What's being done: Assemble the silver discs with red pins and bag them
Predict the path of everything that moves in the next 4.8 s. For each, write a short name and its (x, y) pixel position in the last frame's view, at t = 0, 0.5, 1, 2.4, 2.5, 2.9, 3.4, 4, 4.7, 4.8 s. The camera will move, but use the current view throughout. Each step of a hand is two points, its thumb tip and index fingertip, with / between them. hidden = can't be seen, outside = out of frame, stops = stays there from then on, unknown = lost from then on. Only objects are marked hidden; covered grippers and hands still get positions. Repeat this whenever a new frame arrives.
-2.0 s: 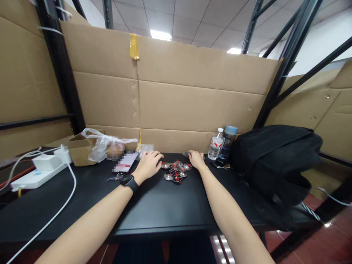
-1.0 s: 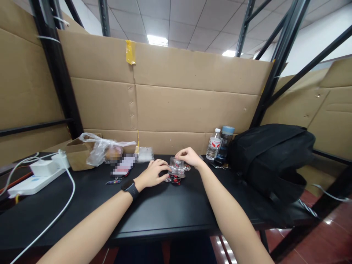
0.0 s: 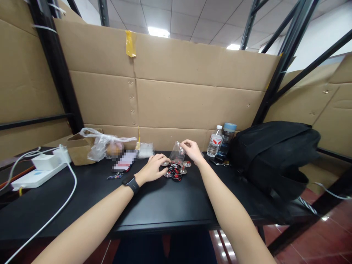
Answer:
small clear plastic bag: (177, 153) (170, 154) (171, 156) (146, 149) (146, 149) (146, 149) (146, 149) (146, 149) hidden hidden
small clear plastic bag: hidden (200, 155) (200, 155) (185, 151) (181, 154) (181, 162) (181, 159) (171, 156) (154, 150) (148, 149)
left hand: (167, 168)/(171, 163) (163, 161)/(172, 156) (166, 164)/(173, 163) (156, 157)/(159, 153) (163, 159)/(166, 151) (171, 174)/(176, 169) (170, 171)/(173, 170) (169, 166)/(175, 161) (155, 159)/(160, 160) (149, 156)/(153, 158)
right hand: (180, 144)/(181, 147) (173, 146)/(174, 149) (174, 151)/(175, 152) (186, 150)/(189, 149) (181, 153)/(185, 151) (177, 155)/(181, 156) (179, 149)/(184, 151) (171, 147)/(175, 152) (174, 148)/(177, 149) (177, 147)/(179, 149)

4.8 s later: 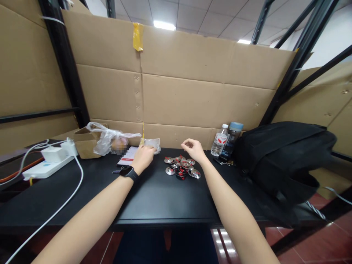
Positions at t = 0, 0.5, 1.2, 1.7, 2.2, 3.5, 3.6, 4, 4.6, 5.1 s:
silver disc: hidden (172, 159) (169, 153) (179, 152) (200, 159) (200, 161) (200, 161) (200, 161) hidden hidden
silver disc: (170, 171) (170, 171) (170, 171) (170, 171) (170, 171) (169, 155) (169, 154) (194, 151) (199, 159) (200, 160)
red pin: hidden hidden hidden (165, 160) hidden hidden hidden (158, 164) hidden hidden
red pin: hidden hidden hidden hidden hidden (168, 155) (167, 154) (161, 159) (160, 163) hidden
left hand: (153, 152)/(157, 154) (156, 156)/(156, 152) (168, 155)/(167, 148) (160, 160)/(165, 154) (169, 168)/(170, 170) (167, 158)/(165, 154) (167, 158)/(167, 155) (159, 160)/(160, 160) (159, 163)/(159, 163) (169, 157)/(171, 156)
right hand: (182, 145)/(183, 147) (168, 163)/(169, 157) (166, 157)/(168, 151) (175, 159)/(175, 152) (198, 160)/(198, 156) (166, 164)/(165, 154) (168, 164)/(166, 154) (191, 156)/(193, 150) (195, 164)/(192, 157) (178, 152)/(179, 152)

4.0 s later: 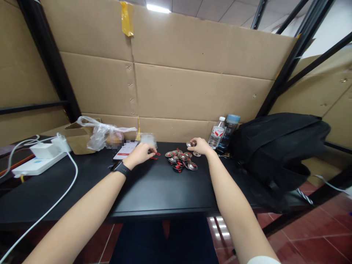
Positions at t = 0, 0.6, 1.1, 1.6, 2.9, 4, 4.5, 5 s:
silver disc: (191, 144) (196, 152) (196, 153) (197, 154) hidden hidden hidden hidden
silver disc: hidden hidden (173, 146) (165, 150) hidden hidden hidden hidden
silver disc: hidden hidden hidden hidden (191, 163) (196, 149) (197, 153) (197, 153)
red pin: hidden hidden hidden (163, 150) (158, 157) hidden hidden hidden
left hand: (155, 154)/(157, 154) (156, 157)/(156, 157) (165, 151)/(167, 150) (164, 152)/(163, 153) (155, 155)/(158, 156) (156, 158)/(156, 158) (156, 160)/(157, 159) (163, 152)/(165, 152)
right hand: (188, 149)/(190, 143) (192, 157)/(189, 150) (175, 146)/(175, 145) (165, 152)/(166, 150) (193, 164)/(195, 163) (194, 152)/(195, 149) (191, 153)/(191, 150) (182, 147)/(180, 143)

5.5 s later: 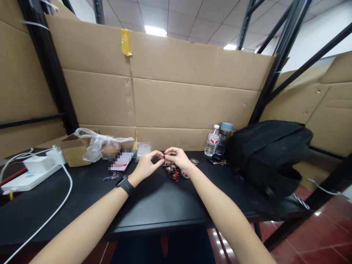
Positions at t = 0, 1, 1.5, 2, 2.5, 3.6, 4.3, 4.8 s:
silver disc: (166, 156) (174, 155) (192, 161) (193, 161) (193, 161) hidden hidden hidden
silver disc: hidden (167, 163) (167, 163) (166, 163) (161, 161) (192, 159) stops
silver disc: hidden hidden hidden hidden hidden hidden (172, 162) (161, 161)
red pin: (164, 157) (160, 156) (153, 167) hidden hidden hidden hidden hidden
red pin: hidden hidden hidden hidden (162, 162) (153, 167) hidden hidden
left hand: (163, 160)/(163, 159) (158, 156)/(158, 159) (153, 167)/(152, 169) (155, 165)/(156, 167) (161, 162)/(162, 163) (150, 165)/(152, 166) (152, 163)/(154, 165) (162, 162)/(164, 162)
right hand: (164, 157)/(165, 154) (173, 163)/(168, 153) (193, 165)/(193, 159) (166, 166)/(165, 164) (164, 158)/(162, 159) (192, 157)/(189, 155) (176, 161)/(173, 162) (165, 159)/(163, 159)

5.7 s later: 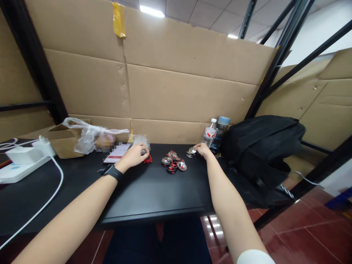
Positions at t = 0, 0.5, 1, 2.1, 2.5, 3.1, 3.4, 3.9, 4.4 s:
silver disc: hidden hidden hidden (159, 148) (160, 151) (164, 148) (190, 151) (190, 153) (190, 154)
red pin: hidden hidden hidden (159, 148) (160, 149) (160, 150) (151, 157) (151, 158) hidden
left hand: (149, 154)/(149, 155) (147, 157)/(147, 159) (147, 157)/(147, 159) (159, 152)/(159, 151) (160, 154)/(159, 155) (158, 150)/(158, 151) (151, 156)/(152, 157) (150, 157)/(151, 159) (152, 154)/(154, 156)
right hand: (195, 148)/(194, 149) (190, 154)/(189, 153) (187, 153)/(185, 150) (159, 154)/(159, 149) (159, 155)/(158, 147) (164, 154)/(162, 144) (187, 154)/(188, 149) (188, 157)/(187, 153) (178, 153)/(177, 154)

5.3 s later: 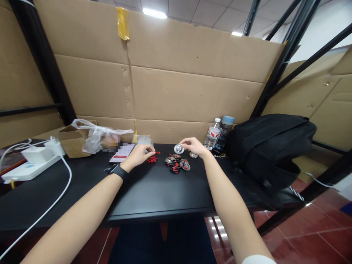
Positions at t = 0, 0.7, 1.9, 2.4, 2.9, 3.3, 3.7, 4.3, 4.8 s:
silver disc: hidden hidden (167, 161) (193, 153) (193, 154) (193, 154) hidden hidden hidden
silver disc: hidden hidden hidden hidden hidden hidden hidden (182, 157) (172, 149)
red pin: hidden hidden (162, 157) (153, 158) hidden hidden hidden hidden hidden
left hand: (156, 153)/(154, 154) (152, 158)/(151, 159) (160, 156)/(159, 158) (150, 156)/(149, 158) (153, 155)/(150, 158) (157, 156)/(156, 158) (158, 156)/(156, 159) (157, 157)/(156, 159) (163, 156)/(163, 157)
right hand: (180, 147)/(179, 147) (186, 152)/(183, 150) (170, 157)/(168, 157) (195, 153)/(195, 152) (172, 161)/(171, 155) (172, 162)/(170, 159) (175, 162)/(173, 157) (182, 163)/(177, 156) (175, 152)/(174, 145)

